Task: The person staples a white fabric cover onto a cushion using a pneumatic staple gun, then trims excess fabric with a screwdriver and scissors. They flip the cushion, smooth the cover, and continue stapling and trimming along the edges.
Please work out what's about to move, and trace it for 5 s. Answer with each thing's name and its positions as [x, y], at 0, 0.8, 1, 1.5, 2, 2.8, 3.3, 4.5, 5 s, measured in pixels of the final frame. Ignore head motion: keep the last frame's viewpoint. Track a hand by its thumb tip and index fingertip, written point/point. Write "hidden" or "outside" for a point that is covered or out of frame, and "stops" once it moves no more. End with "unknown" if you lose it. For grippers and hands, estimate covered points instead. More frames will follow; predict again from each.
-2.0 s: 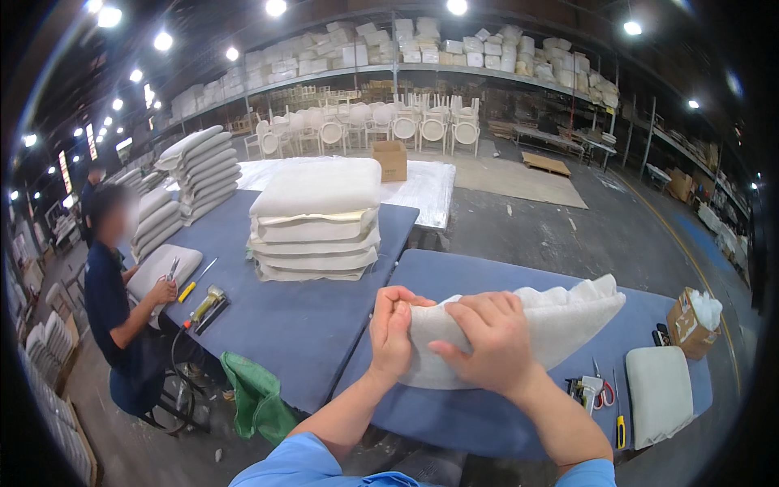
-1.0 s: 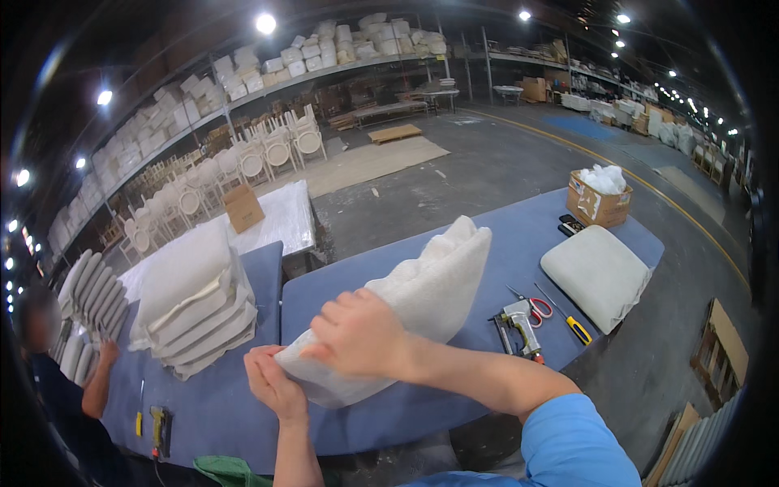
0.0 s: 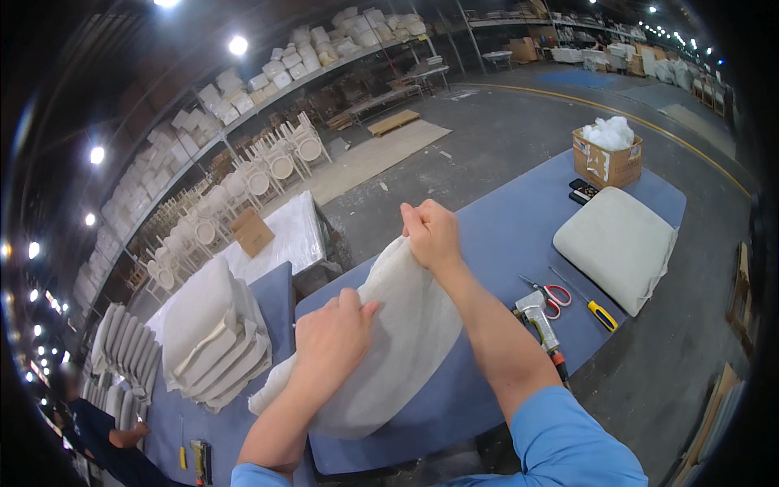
white fabric-covered cushion: [377, 341] [355, 335] [360, 338] [365, 334] [397, 398] [419, 425] [428, 421] [353, 385] [348, 381]
left hand: [373, 306]/[348, 312] [255, 367]/[258, 381] [252, 364]/[265, 374] [266, 363]/[271, 376] [282, 352]/[281, 377] [358, 381]/[348, 370] [330, 391]/[332, 386] [274, 380]/[275, 385] [267, 385]/[275, 387]
right hand: [400, 209]/[406, 227] [387, 186]/[392, 210] [408, 181]/[409, 201] [393, 196]/[399, 186] [432, 269]/[443, 275] [394, 364]/[398, 343] [456, 310]/[463, 302] [383, 289]/[368, 270] [329, 348]/[351, 335]

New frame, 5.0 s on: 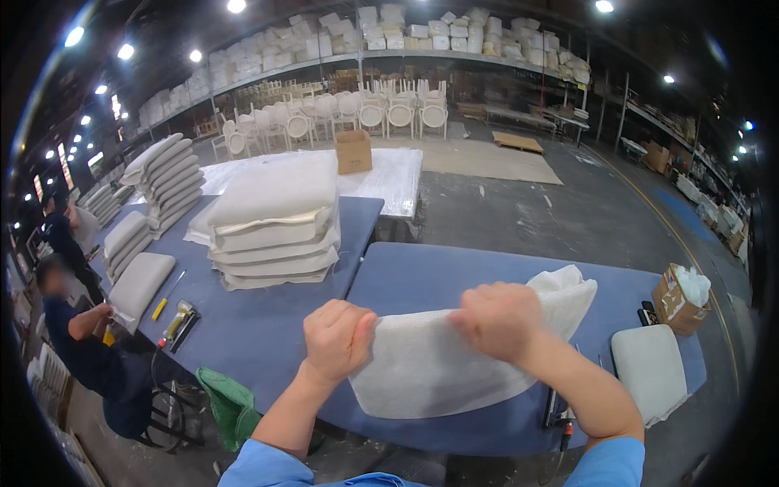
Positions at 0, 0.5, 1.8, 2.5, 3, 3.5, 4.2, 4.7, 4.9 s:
white fabric-covered cushion: [456, 353] [480, 350] [478, 364] [469, 384] [446, 406] [447, 418] [439, 417] [445, 396] [451, 392]
left hand: [368, 311]/[370, 317] [411, 312]/[406, 304] [359, 319]/[362, 335] [355, 375]/[374, 368] [351, 402]/[367, 389] [353, 400]/[356, 385] [360, 401]/[351, 380] [365, 387]/[364, 355] [373, 387]/[369, 359]
right hand: [454, 312]/[480, 312] [537, 291]/[545, 300] [591, 314]/[587, 315] [607, 341]/[600, 333] [467, 404]/[464, 379] [370, 410]/[377, 388] [352, 393]/[361, 387] [393, 393]/[403, 364] [390, 398]/[399, 377]

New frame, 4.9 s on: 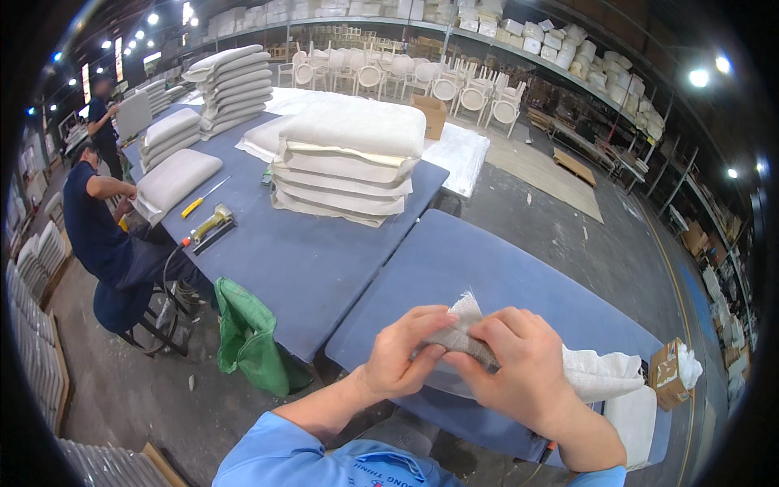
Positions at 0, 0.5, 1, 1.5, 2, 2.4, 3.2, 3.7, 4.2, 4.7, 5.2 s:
white fabric-covered cushion: [517, 365] [512, 364] [511, 372] [514, 379] [526, 385] [520, 363] [570, 370] [567, 372] [569, 368] [543, 363] [567, 379]
yellow-handled screwdriver: [580, 439] [580, 439] [580, 439] [580, 439] [580, 439] [580, 439] [629, 417] [696, 344] [659, 431] [629, 475] [658, 457]
left hand: [438, 344]/[449, 315] [437, 334]/[448, 316] [426, 341]/[443, 324] [425, 343]/[441, 325] [429, 350]/[434, 340] [413, 316]/[413, 320] [552, 375]/[574, 341] [527, 358]/[545, 327] [542, 343]/[566, 299] [522, 333]/[548, 305] [558, 402]/[603, 390]
right hand: [458, 358]/[476, 340] [465, 359]/[476, 342] [463, 361]/[476, 354] [453, 350]/[474, 354] [457, 367]/[465, 362] [537, 396]/[553, 387] [624, 414]/[623, 413] [677, 336]/[683, 326] [659, 418]/[660, 412] [628, 465]/[631, 459] [651, 451]/[659, 441]

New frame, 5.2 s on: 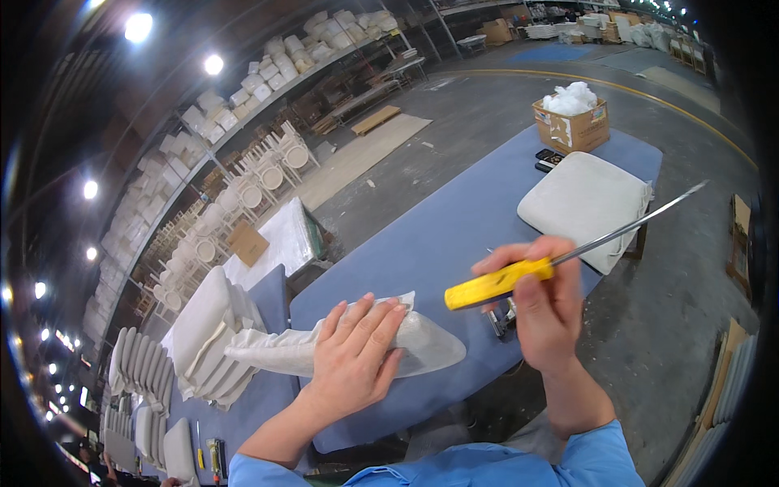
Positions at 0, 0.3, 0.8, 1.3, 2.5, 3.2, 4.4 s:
white fabric-covered cushion: [347, 347] [343, 343] [341, 341] [334, 343] [332, 341] [337, 330] [343, 342]
yellow-handled screwdriver: [560, 261] [506, 252] [480, 218] [493, 260] [422, 195] [408, 221] [553, 251]
left hand: [390, 353]/[400, 308] [407, 343]/[400, 303] [414, 337]/[401, 300] [423, 335]/[405, 303] [422, 313]/[414, 282] [425, 301]/[415, 277] [417, 313]/[425, 304]
right hand: [529, 276]/[532, 250] [471, 277]/[472, 249] [456, 247]/[452, 232] [476, 273]/[473, 242] [432, 221]/[430, 194] [412, 253]/[402, 229] [525, 272]/[523, 257]

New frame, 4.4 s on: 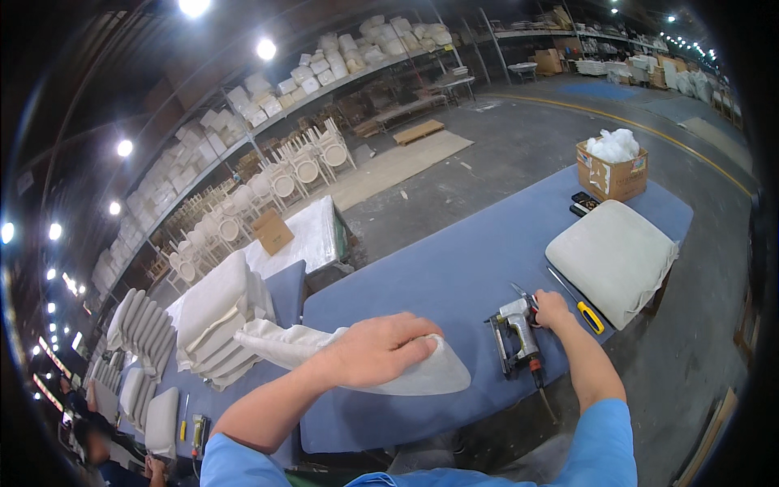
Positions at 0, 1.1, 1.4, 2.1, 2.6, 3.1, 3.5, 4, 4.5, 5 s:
white fabric-covered cushion: [353, 357] [335, 366] [329, 373] [328, 377] [327, 378] [326, 377] [327, 375] [329, 374] [344, 369] [359, 363]
red-handled scissors: [531, 302] [517, 366] [501, 372] [487, 377] [476, 382] [466, 385] [458, 385] [469, 363] [555, 297] [455, 335]
left hand: [430, 342]/[438, 334] [436, 384]/[434, 350] [433, 391]/[433, 355] [434, 395]/[435, 359] [435, 397]/[434, 361] [434, 397]/[434, 361] [435, 394]/[435, 359] [433, 386]/[430, 365] [440, 397]/[449, 339] [366, 399]/[350, 340]
right hand: [536, 314]/[538, 299] [542, 380]/[537, 351] [536, 387]/[533, 353] [536, 387]/[534, 354] [537, 389]/[533, 358] [534, 389]/[534, 360] [531, 391]/[531, 361] [529, 372]/[535, 347] [559, 305]/[566, 303] [468, 321]/[471, 316]

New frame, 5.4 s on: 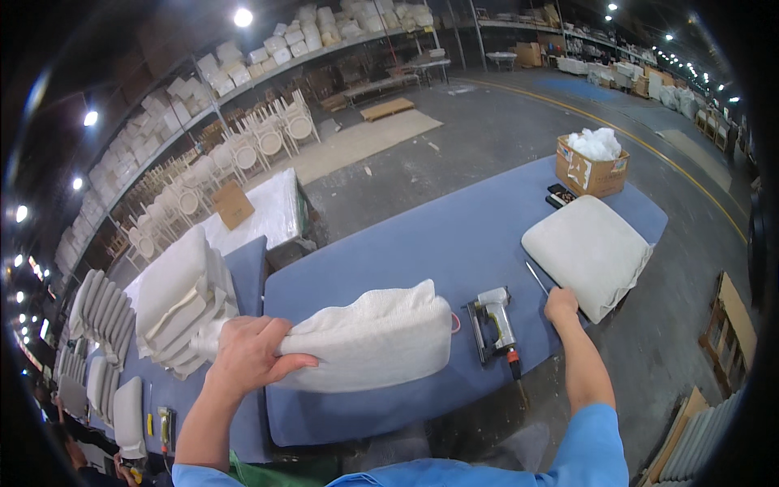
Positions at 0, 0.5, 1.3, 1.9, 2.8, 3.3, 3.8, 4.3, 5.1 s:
white fabric-covered cushion: [341, 345] [359, 398] [341, 353] [338, 347] [341, 349] [324, 357] [306, 351] [304, 340] [382, 312]
yellow-handled screwdriver: [548, 293] [551, 306] [564, 308] [501, 215] [443, 272] [483, 279] [390, 318] [385, 241] [389, 240]
left hand: [315, 365]/[285, 336] [329, 408]/[335, 341] [333, 363]/[333, 312] [332, 364]/[331, 317] [339, 355]/[339, 309] [285, 371]/[259, 300] [239, 377]/[226, 354] [301, 350]/[253, 309] [403, 312]/[373, 255]
right hand: [549, 304]/[555, 295] [537, 301]/[541, 302] [521, 277]/[523, 255] [468, 227]/[468, 213] [446, 261]/[449, 244] [501, 250]/[497, 253] [448, 259]/[442, 264] [451, 205]/[438, 201] [345, 265]/[355, 212]

